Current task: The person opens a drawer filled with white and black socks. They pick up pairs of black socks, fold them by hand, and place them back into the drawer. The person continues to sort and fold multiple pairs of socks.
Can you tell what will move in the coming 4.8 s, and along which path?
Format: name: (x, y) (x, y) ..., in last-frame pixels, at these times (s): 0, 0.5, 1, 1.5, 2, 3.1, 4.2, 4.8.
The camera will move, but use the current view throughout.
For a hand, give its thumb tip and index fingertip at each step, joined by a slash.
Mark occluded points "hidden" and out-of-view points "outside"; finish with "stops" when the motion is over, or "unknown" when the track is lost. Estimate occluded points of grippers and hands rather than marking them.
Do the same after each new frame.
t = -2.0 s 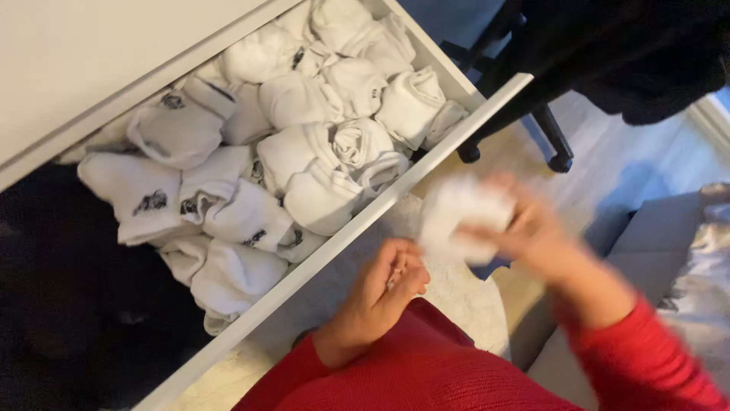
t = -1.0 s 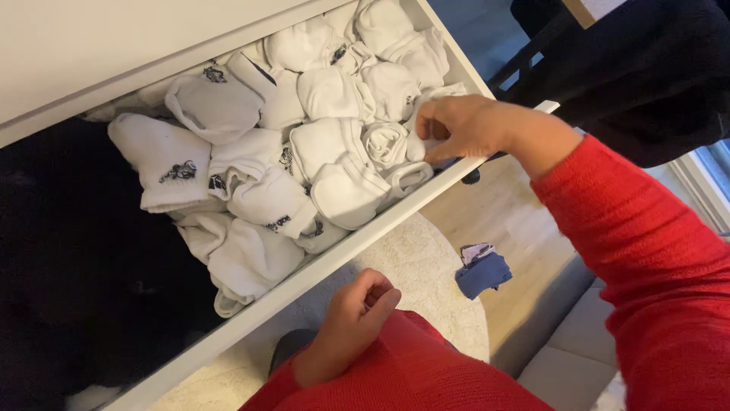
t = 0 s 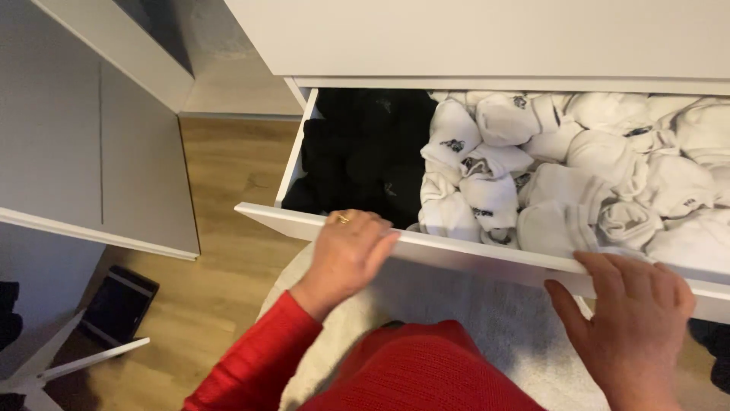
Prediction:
folded black sock pair: hidden hidden (359, 121) (336, 87) (360, 116) (557, 347) (526, 148) (531, 133)
flat folded black sock pair: hidden hidden hidden hidden hidden (328, 112) (467, 112) (467, 114)
left hand: (396, 238)/(385, 233) (361, 176)/(356, 147) (371, 168)/(375, 131) (303, 101)/(352, 81) (356, 157)/(368, 129) (348, 153)/(349, 132) (469, 143)/(488, 131) (419, 141)/(421, 141)
right hand: (556, 286)/(586, 257) (565, 255)/(591, 258) (396, 191)/(404, 179) (395, 144)/(435, 103) (401, 69)/(387, 83) (661, 359)/(612, 325) (554, 165)/(565, 133) (568, 149)/(575, 152)

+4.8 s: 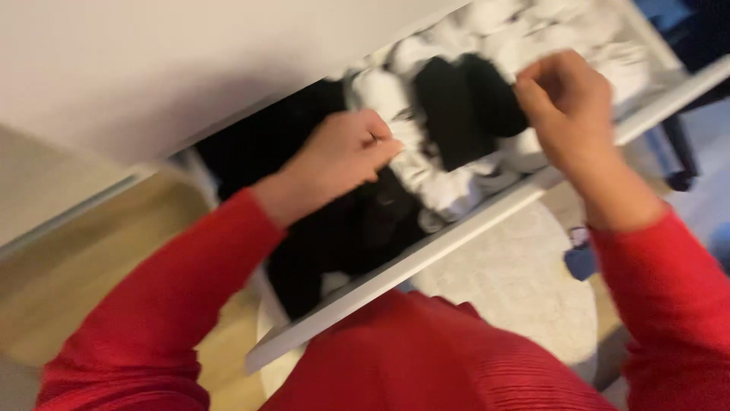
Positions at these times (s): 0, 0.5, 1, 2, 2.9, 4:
rolled black sock bundle: hidden (275, 230) (264, 202) (475, 167) (468, 168) (468, 168)
small black sock bundle: hidden (387, 212) (452, 132) (529, 125) (539, 133) (539, 133)
black ankle sock: hidden hidden hidden hidden (336, 128) (451, 133)
left hand: (397, 148)/(387, 145) (319, 258)/(325, 208) (280, 213)/(309, 159) (464, 184)/(446, 152) (349, 133)/(336, 115) (363, 129)/(361, 113)
right hand: (522, 86)/(529, 86) (401, 242)/(357, 208) (465, 103)/(436, 125) (535, 117)/(537, 101) (493, 159)/(497, 147) (537, 147)/(528, 123)

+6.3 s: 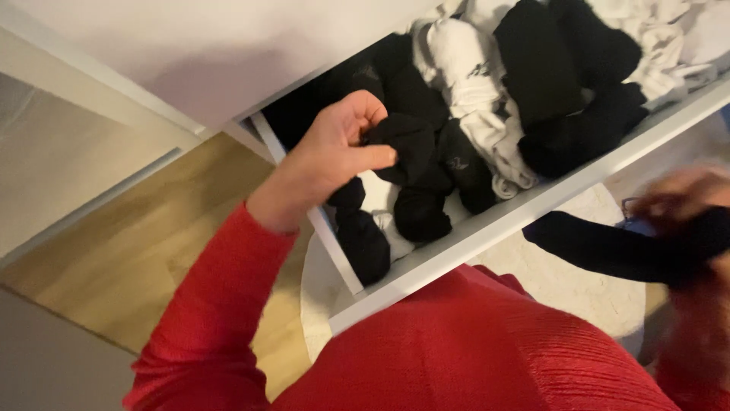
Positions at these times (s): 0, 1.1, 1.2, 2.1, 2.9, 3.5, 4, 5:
black ankle sock: (627, 249) outside (729, 246) (646, 300) (647, 282) (684, 274) (709, 289) outside
black ankle sock: (401, 148) (729, 158) outside (601, 202) (599, 216) (678, 262) (683, 280) (724, 298)
left hand: (395, 159)/(387, 139) (700, 140)/outside outside (568, 177)/(602, 177) (569, 190)/(588, 215) outside outside (710, 299)/(729, 257)
right hand: (697, 241)/(682, 205) outside (720, 206)/(729, 153) (635, 243)/(622, 190) (704, 229)/(688, 233) outside (687, 243)/(678, 233) outside

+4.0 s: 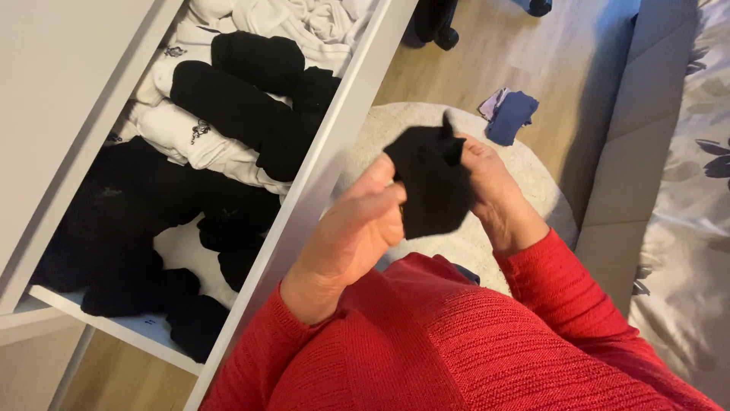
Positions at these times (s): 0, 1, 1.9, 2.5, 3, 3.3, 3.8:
black ankle sock: (447, 183) (413, 154) (421, 153) (430, 135) (441, 211) (465, 195) (427, 204)
black ankle sock: (428, 188) (444, 189) (437, 203) (459, 196) (460, 264) (454, 227) (427, 215)
left hand: (397, 191)/(439, 145) (421, 205)/(418, 160) (426, 214)/(413, 188) (393, 225)/(405, 184) (376, 274)/(405, 251) (382, 246)/(402, 235) (440, 231)/(434, 189)
right hand: (447, 141)/(438, 138) (489, 158)/(499, 137) (447, 220)/(429, 191) (508, 171)/(508, 172) (512, 235)/(509, 218) (506, 194)/(519, 175) (459, 204)/(467, 188)

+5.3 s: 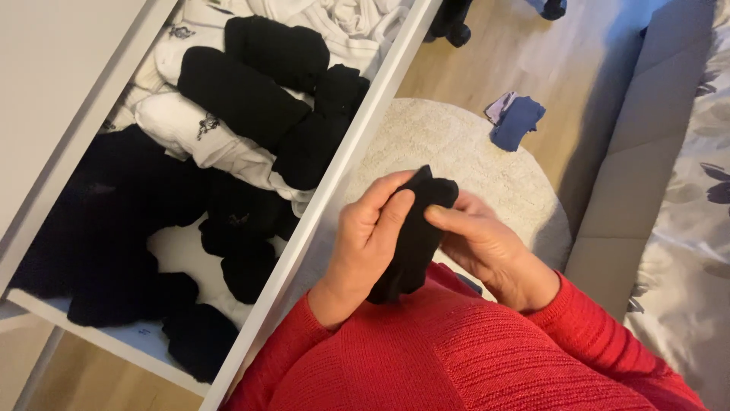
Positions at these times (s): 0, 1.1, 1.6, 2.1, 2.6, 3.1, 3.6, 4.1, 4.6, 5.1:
black ankle sock: (411, 234) (417, 234) (427, 203) (427, 209) (414, 181) (403, 206) (419, 205) (419, 232) (393, 209) (380, 233)
black ankle sock: (411, 234) (417, 234) (427, 203) (427, 209) (414, 181) (403, 206) (419, 205) (419, 232) (393, 209) (380, 233)
left hand: (407, 194)/(419, 174) (417, 236)/(430, 212) (407, 213)/(408, 175) (405, 213)/(395, 188) (422, 211)/(404, 170) (419, 211)/(404, 187) (425, 229)/(403, 206) (399, 241)/(391, 232) (396, 225)/(375, 200) (352, 244)/(339, 223)
right hand: (431, 210)/(418, 196) (437, 222)/(429, 197) (446, 200)/(452, 180) (442, 201)/(454, 185) (408, 215)/(421, 178) (423, 205)/(406, 212) (431, 188)/(422, 188) (440, 174)/(431, 187) (411, 210)/(402, 175) (400, 197)/(407, 207)

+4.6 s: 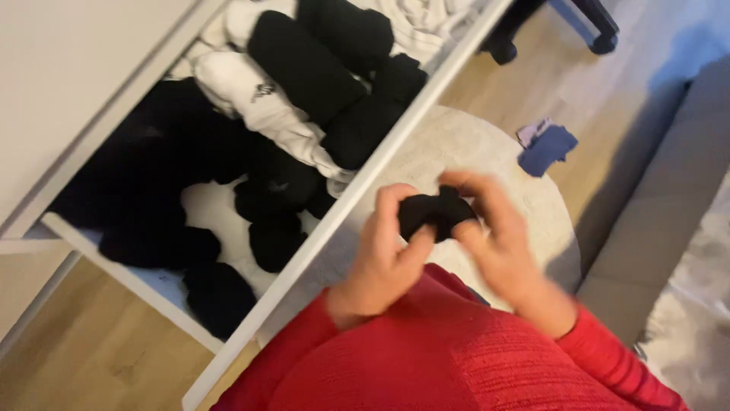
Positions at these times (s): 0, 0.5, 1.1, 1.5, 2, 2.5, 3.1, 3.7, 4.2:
black ankle sock: (436, 213) (418, 234) (385, 38) (391, 50) stops
black ankle sock: (436, 213) (418, 234) (385, 38) (391, 50) stops
black socks with white size mark: (219, 298) (219, 298) (219, 298) (219, 298) (219, 298) (241, 269) (133, 244) (239, 191) (242, 160)
bulky black sock bundle: (271, 228) (271, 228) (271, 228) (274, 215) (283, 221) (266, 204) (326, 171) (334, 230) (367, 189)
left hand: (438, 229)/(420, 201) (397, 238)/(386, 216) (327, 350)/(324, 298) (283, 355)/(283, 306) (224, 320)/(233, 278) (236, 288)/(233, 270) (137, 254)/(143, 224) (233, 222)/(245, 195) (217, 199)/(211, 197)
right hand: (455, 217)/(451, 182) (440, 204)/(444, 215) (378, 31)/(366, 5) (286, 272)/(238, 247) (302, 258)/(259, 243) (296, 226)/(267, 191) (338, 155)/(291, 134) (283, 181)/(276, 148) (338, 123)/(332, 125)

